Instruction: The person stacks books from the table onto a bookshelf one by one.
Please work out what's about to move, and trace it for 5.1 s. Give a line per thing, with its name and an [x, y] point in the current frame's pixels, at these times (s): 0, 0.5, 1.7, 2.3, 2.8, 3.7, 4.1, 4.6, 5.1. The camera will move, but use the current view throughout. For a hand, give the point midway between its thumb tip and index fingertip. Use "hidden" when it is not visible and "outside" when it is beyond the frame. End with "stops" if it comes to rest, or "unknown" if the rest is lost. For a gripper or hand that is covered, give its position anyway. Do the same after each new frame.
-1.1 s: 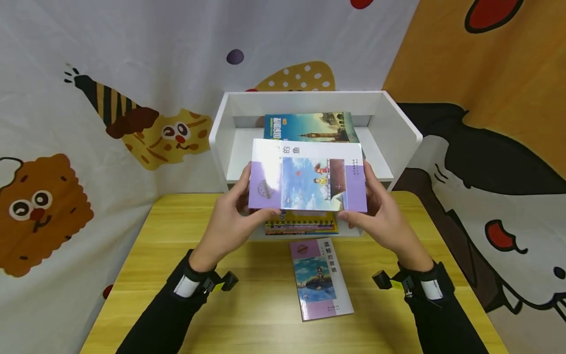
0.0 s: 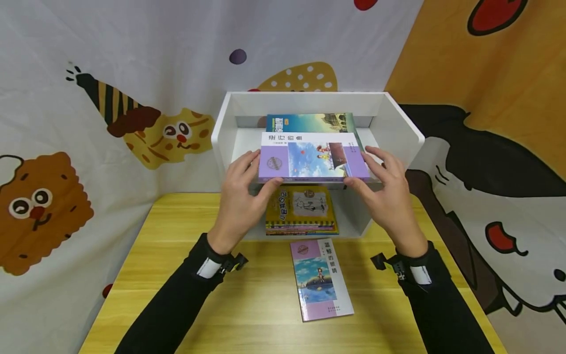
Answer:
purple book with sky illustration: [313, 155] [312, 148] [312, 136] stops
purple book with whale illustration: [321, 278] [321, 278] [321, 278] [321, 278] [321, 278] [321, 278] [319, 278] [322, 276] [314, 266]
left hand: [278, 169] [274, 161] [277, 152] [270, 162] [269, 211] [293, 262] [301, 265] [305, 256] [300, 247]
right hand: [357, 168] [357, 160] [354, 149] [363, 154] [354, 211] [326, 258] [326, 258] [328, 258] [329, 252]

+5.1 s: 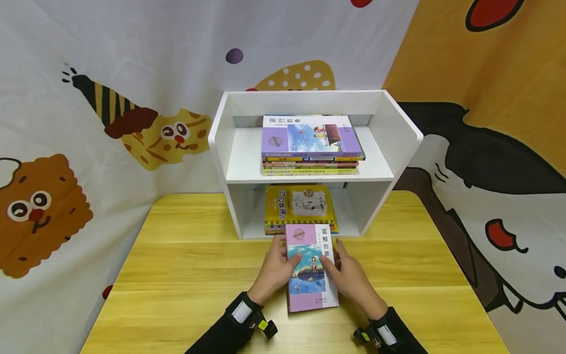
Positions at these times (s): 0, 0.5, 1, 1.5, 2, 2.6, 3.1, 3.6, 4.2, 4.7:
purple book with whale illustration: [311, 266] [313, 252] [310, 267] [294, 240] [299, 232] [299, 235] [300, 226] [299, 222] [297, 216] [298, 210]
left hand: [299, 247] [284, 235] [285, 235] [265, 226] [269, 226] [274, 242] [280, 234] [278, 233] [275, 230] [276, 229]
right hand: [329, 251] [337, 246] [332, 247] [338, 235] [340, 236] [335, 244] [331, 234] [328, 231] [328, 229] [326, 222]

